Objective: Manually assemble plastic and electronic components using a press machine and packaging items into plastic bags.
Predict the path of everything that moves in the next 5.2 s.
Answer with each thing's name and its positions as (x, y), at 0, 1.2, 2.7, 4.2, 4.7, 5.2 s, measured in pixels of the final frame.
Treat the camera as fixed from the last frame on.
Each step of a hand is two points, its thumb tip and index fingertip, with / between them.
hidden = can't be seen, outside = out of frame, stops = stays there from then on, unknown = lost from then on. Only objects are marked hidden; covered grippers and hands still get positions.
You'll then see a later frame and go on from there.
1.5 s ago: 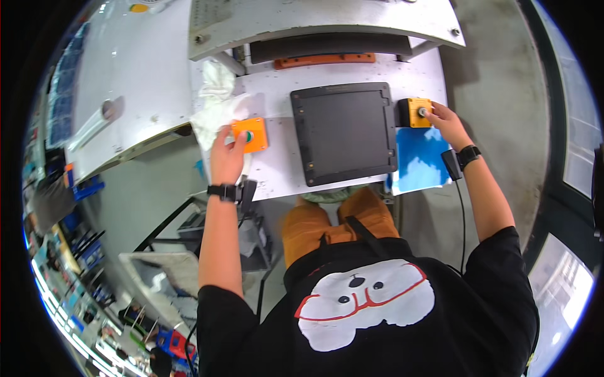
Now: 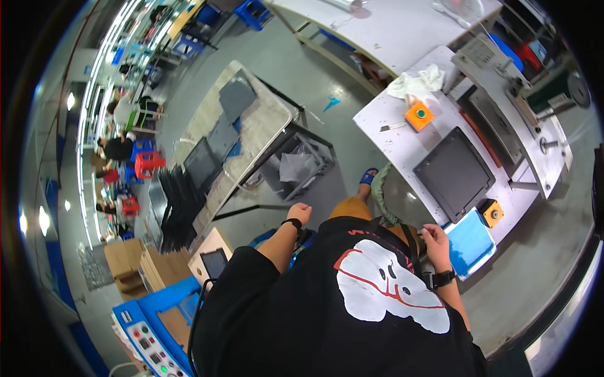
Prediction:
blue film sheet: (469, 243) (464, 240) (387, 217) (474, 180) (458, 175) (458, 172)
left hand: (311, 207)/(308, 210) (432, 255)/(433, 251) (361, 181)/(357, 184) (425, 158)/(432, 160) (418, 163)/(414, 164) (421, 161)/(417, 158)
right hand: (424, 231)/(424, 228) (459, 271)/(457, 271) (394, 264)/(394, 264) (504, 199)/(495, 192) (487, 186)/(482, 187) (486, 187)/(484, 188)

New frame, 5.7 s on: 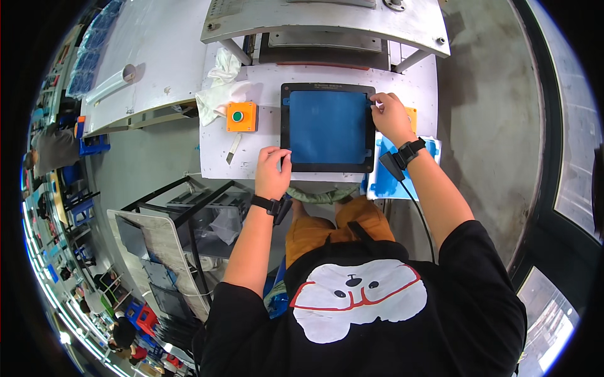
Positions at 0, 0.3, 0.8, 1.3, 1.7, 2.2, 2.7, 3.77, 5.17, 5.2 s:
dark gray plastic panel: (130, 236) (130, 236) (130, 236) (130, 236) (130, 236) (130, 236) (130, 236) (130, 236) (122, 254) (123, 253)
left hand: (287, 156)/(286, 152) (282, 153)/(282, 147) (283, 153)/(283, 147) (283, 134)/(281, 127) (287, 113)/(288, 101) (282, 111)/(287, 101) (285, 101)/(284, 102) (262, 199)/(260, 198) (152, 234)/(141, 229) (152, 235)/(142, 228)
right hand: (375, 107)/(373, 99) (371, 105)/(371, 100) (372, 104)/(370, 103) (378, 107)/(368, 99) (377, 113)/(367, 98) (368, 97)/(367, 96) (375, 107)/(374, 106) (370, 154)/(369, 152) (356, 198)/(359, 196) (350, 204)/(352, 202)

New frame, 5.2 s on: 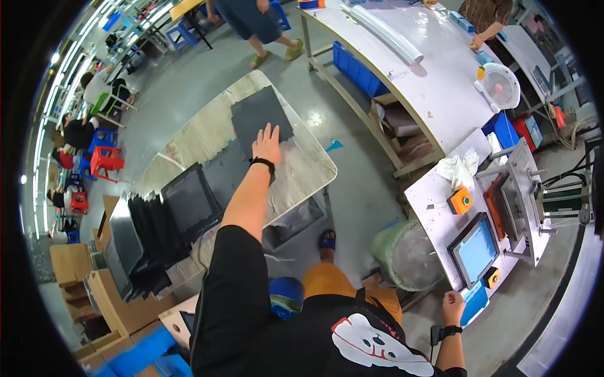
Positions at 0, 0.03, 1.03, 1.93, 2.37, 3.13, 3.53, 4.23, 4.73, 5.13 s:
dark gray plastic panel: (261, 118) (260, 118) (328, 127) (473, 299) (480, 261) (477, 250) (481, 249) (470, 246) stops
left hand: (276, 146)/(274, 129) (274, 146)/(274, 130) (297, 153)/(294, 142) (442, 279)/(446, 278) (458, 244)/(459, 243) (456, 240)/(456, 237) (462, 251)/(477, 237) (454, 255)/(474, 242) (434, 254)/(434, 248) (397, 246)/(396, 240)
right hand: (449, 294)/(450, 295) (445, 295)/(446, 295) (392, 219)/(385, 212) (469, 297)/(468, 288) (479, 267)/(487, 261) (477, 263)/(484, 256) (472, 263)/(486, 253) (463, 253)/(476, 245) (483, 222)/(483, 224) (478, 223)/(491, 218)

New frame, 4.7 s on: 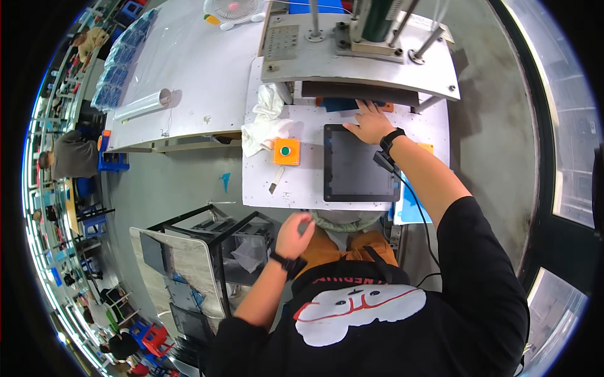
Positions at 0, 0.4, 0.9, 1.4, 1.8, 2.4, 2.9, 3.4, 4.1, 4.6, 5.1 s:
blue film sheet: hidden hidden hidden hidden hidden hidden hidden (357, 155) (351, 96) (348, 72) (356, 72)
dark gray plastic panel: (361, 163) (361, 163) (361, 163) (361, 163) (361, 163) (363, 161) (365, 185) (357, 155) (354, 95) (354, 69) (363, 69)
gray panel with blue film: (342, 105) (341, 102) (234, 221) (185, 296) (190, 300) (183, 294) stops
left hand: (313, 224)/(310, 217) (282, 246)/(279, 240) (273, 235)/(242, 215) (206, 296)/(210, 296) (204, 297)/(211, 303) (296, 231)/(295, 226) (337, 191)/(335, 182) (331, 156)/(340, 160) (298, 291)/(293, 288) (314, 291)/(315, 290) (316, 297)/(318, 297)
right hand: (348, 125)/(357, 119) (343, 133)/(356, 107) (312, 226)/(291, 192) (275, 220)/(256, 208) (354, 189)/(345, 170) (338, 173)/(339, 171) (370, 172)/(366, 167) (366, 180)/(353, 161) (364, 105)/(355, 85) (346, 83)/(359, 74) (349, 75)/(354, 60)

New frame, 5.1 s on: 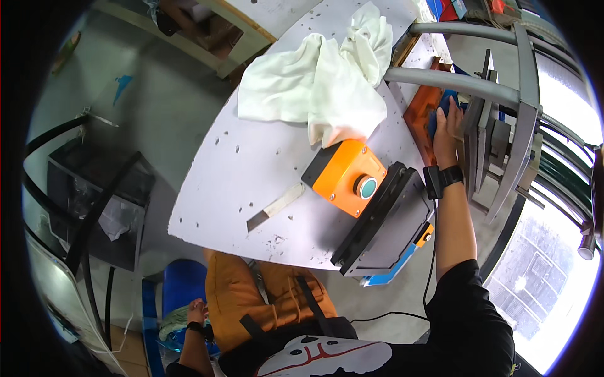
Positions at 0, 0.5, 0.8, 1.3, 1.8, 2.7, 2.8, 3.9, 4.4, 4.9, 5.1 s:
left hand: (202, 302)/(202, 300) (179, 271)/(180, 271) (212, 252)/(206, 242) (301, 130)/(272, 102) (297, 133)/(275, 116) (194, 285)/(188, 281) (197, 290)/(192, 285) (160, 363)/(154, 360) (170, 368)/(165, 374) (138, 357)/(125, 361) (91, 329)/(76, 325)
right hand: (441, 110)/(452, 99) (428, 142)/(431, 131) (424, 244)/(429, 229) (416, 221)/(415, 213) (414, 222)/(415, 213) (362, 274)/(361, 272) (363, 271)/(362, 269) (334, 249)/(334, 246) (237, 312)/(236, 300) (204, 292)/(206, 280) (206, 302)/(207, 291)

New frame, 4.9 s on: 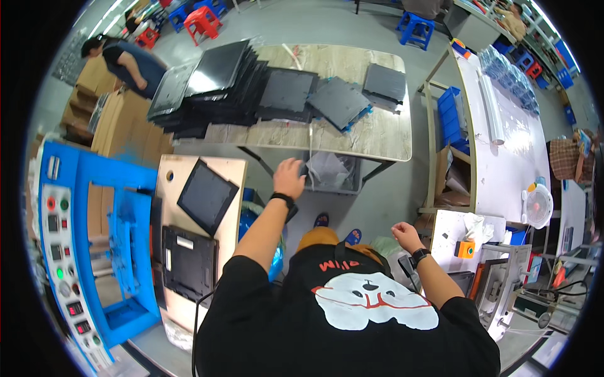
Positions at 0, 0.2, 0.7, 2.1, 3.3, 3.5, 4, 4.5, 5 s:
gray panel with blue film: (340, 103) (340, 103) (337, 97) (296, 236) (283, 248) (276, 248) (280, 247) (271, 246) (302, 252)
left hand: (301, 176)/(297, 161) (323, 140)/(328, 127) (329, 105)/(340, 100) (265, 241)/(256, 235) (302, 268)/(300, 268) (306, 269)/(300, 266) (308, 265)/(304, 262) (280, 258)/(280, 256) (315, 267)/(311, 267)
right hand: (392, 229)/(393, 230) (392, 230)/(393, 231) (385, 227)/(387, 228) (340, 249)/(323, 244) (313, 261)/(303, 260) (317, 260)/(304, 254) (318, 257)/(307, 255) (319, 263)/(310, 263) (322, 273)/(310, 255)

